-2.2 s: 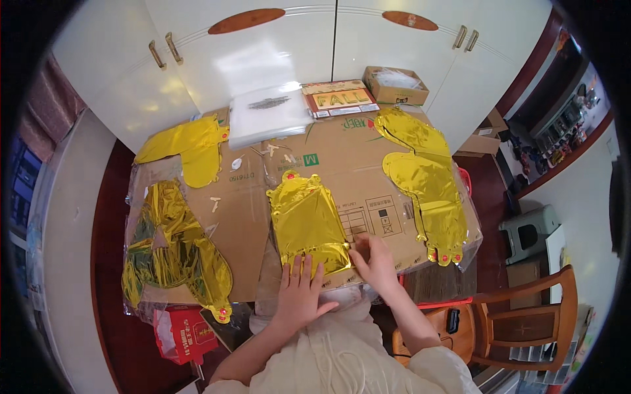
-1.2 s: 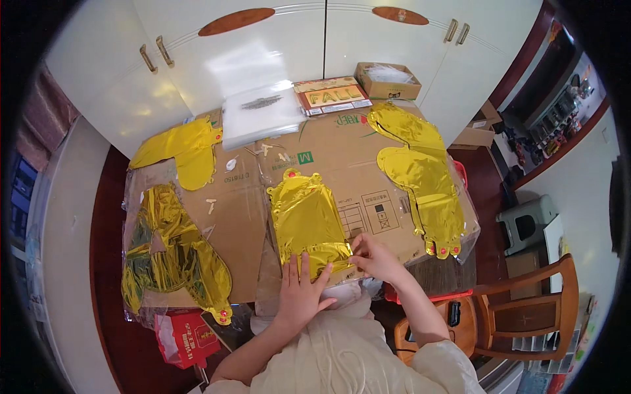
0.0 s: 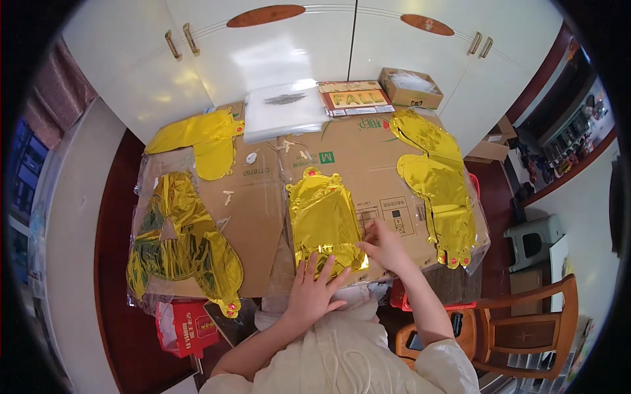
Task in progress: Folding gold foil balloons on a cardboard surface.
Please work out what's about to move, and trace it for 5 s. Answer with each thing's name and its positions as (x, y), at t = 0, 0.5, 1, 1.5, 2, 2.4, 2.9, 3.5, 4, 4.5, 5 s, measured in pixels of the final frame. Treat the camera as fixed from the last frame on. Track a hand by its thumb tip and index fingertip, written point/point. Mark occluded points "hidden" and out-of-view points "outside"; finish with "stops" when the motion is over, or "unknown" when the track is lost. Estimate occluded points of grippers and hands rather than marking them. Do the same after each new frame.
folded gold foil balloon bundle: (324, 220) (323, 220) (324, 222) (324, 223) (324, 223) (323, 219) (325, 223) (330, 225) (342, 230) (341, 233) (336, 249)
left hand: (344, 303)/(347, 271) (344, 302)/(346, 270) (306, 278)/(297, 264) (302, 273)/(298, 275) (298, 268)/(291, 263) (333, 279)/(329, 244) (335, 281)/(332, 245) (328, 283)/(335, 249) (297, 238)/(317, 228) (325, 285)/(326, 251) (318, 291)/(328, 274)
right hand: (359, 243)/(367, 227) (360, 254)/(366, 238) (346, 270)/(333, 256) (344, 269)/(332, 255) (343, 270)/(331, 255) (344, 271)/(332, 255) (332, 231)/(328, 204) (349, 213)/(336, 198) (337, 209)/(326, 198) (366, 220)/(369, 199) (367, 258)/(363, 251)

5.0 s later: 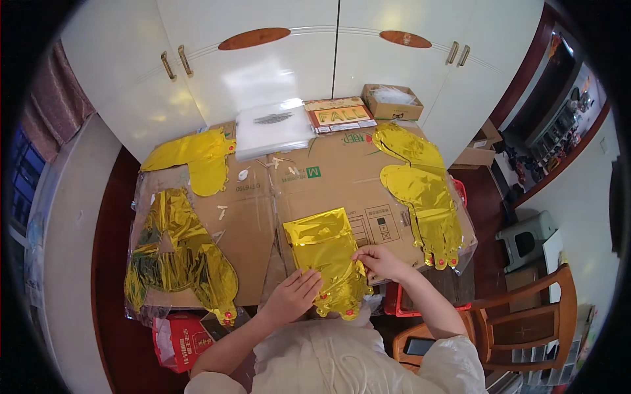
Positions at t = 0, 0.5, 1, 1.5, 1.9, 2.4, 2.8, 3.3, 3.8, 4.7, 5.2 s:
folded gold foil balloon bundle: (326, 258) (323, 250) (321, 245) (320, 245) (320, 243) (319, 244) (319, 246) (320, 248) (323, 249) stops
left hand: (311, 299)/(320, 281) (310, 289)/(312, 278) (303, 266)/(292, 261) (302, 258)/(290, 249) (300, 274)/(291, 265) (296, 266)/(299, 267) (294, 265)/(291, 265) stops
right hand: (357, 265)/(352, 259) (360, 269)/(352, 262) (350, 259)/(355, 251) (350, 250)/(355, 239) (350, 249)/(355, 240) (350, 249)/(355, 241) (351, 247)/(355, 245) (351, 246)/(355, 237) (326, 239)/(322, 221) (336, 240)/(329, 230) (336, 255)/(329, 234)

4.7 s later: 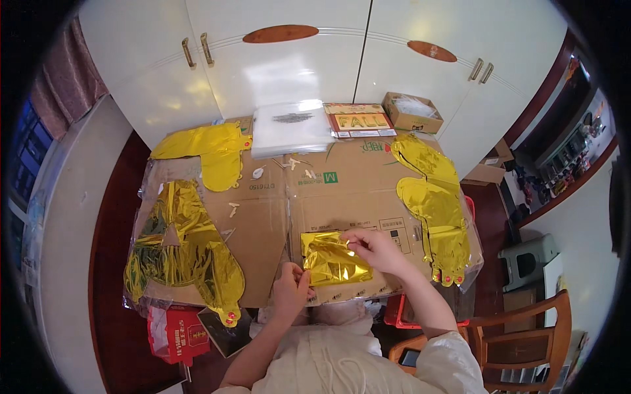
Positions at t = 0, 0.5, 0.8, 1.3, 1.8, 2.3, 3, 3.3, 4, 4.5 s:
right hand: (348, 249)/(343, 238) (347, 264)/(341, 242) (350, 263)/(344, 241) (349, 262)/(347, 254) (347, 269)/(350, 245) (350, 262)/(342, 244) (351, 272)/(349, 263) (343, 280)/(345, 273) (359, 279)/(357, 263) (360, 276)/(353, 268)

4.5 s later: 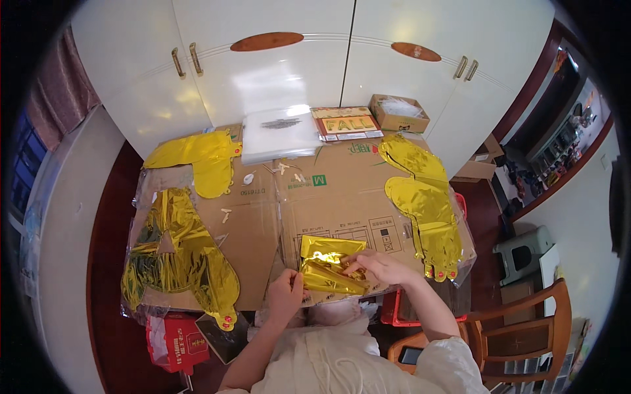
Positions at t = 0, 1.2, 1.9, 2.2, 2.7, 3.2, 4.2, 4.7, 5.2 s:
right hand: (352, 276)/(345, 268) (368, 271)/(361, 264) (349, 267)/(353, 252) (346, 274)/(344, 256) (339, 280)/(337, 266) (362, 251)/(363, 248) (358, 280)/(361, 271) (355, 287)/(354, 278) (322, 281)/(321, 258)

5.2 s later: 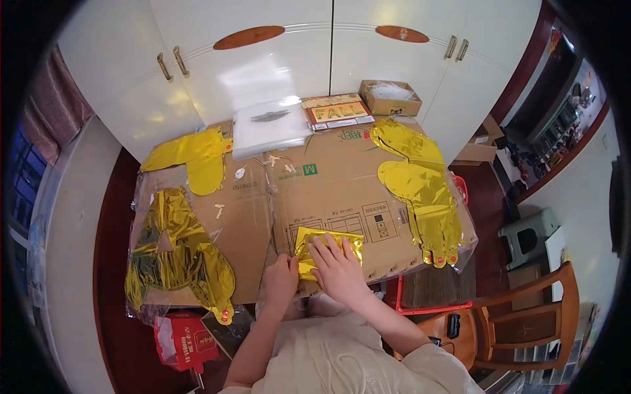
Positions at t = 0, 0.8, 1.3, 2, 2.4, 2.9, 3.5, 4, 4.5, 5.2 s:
folded gold foil balloon bundle: (328, 256) (328, 255) (328, 255) (326, 255) (326, 256) (327, 257) (327, 258) (332, 269) (336, 277) (330, 232)
left hand: (295, 258)/(290, 263) (319, 275)/(308, 254) (341, 288)/(323, 245) (329, 275)/(316, 234) (330, 278)/(316, 237) (328, 276)/(316, 238) (323, 275)/(312, 236) (300, 303)/(312, 275) (304, 295)/(312, 279) (316, 231)/(307, 208)
right hand: (317, 271)/(314, 247) (319, 272)/(319, 244) (322, 275)/(326, 242) (317, 281)/(331, 240) (315, 285)/(332, 240) (317, 287)/(336, 241) (324, 290)/(340, 243) (342, 304)/(341, 259) (363, 284)/(355, 275) (348, 222)/(358, 204)

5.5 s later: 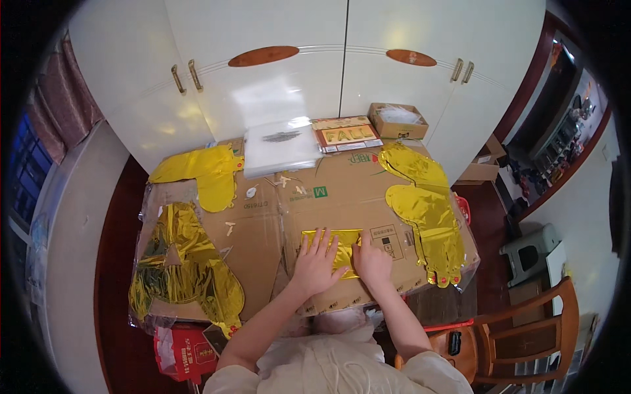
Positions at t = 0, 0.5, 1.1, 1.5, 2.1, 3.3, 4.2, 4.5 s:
left hand: (346, 267)/(335, 236) (319, 262)/(307, 234) (294, 264)/(299, 248) (295, 274)/(299, 258) (298, 277)/(303, 260) (306, 282)/(300, 250) (302, 260)/(305, 246) (303, 260)/(300, 242)
right hand: (355, 247)/(364, 234) (341, 254)/(344, 229) (341, 254)/(339, 232) (341, 255)/(338, 233) (339, 257)/(339, 233) (328, 262)/(329, 234) stops

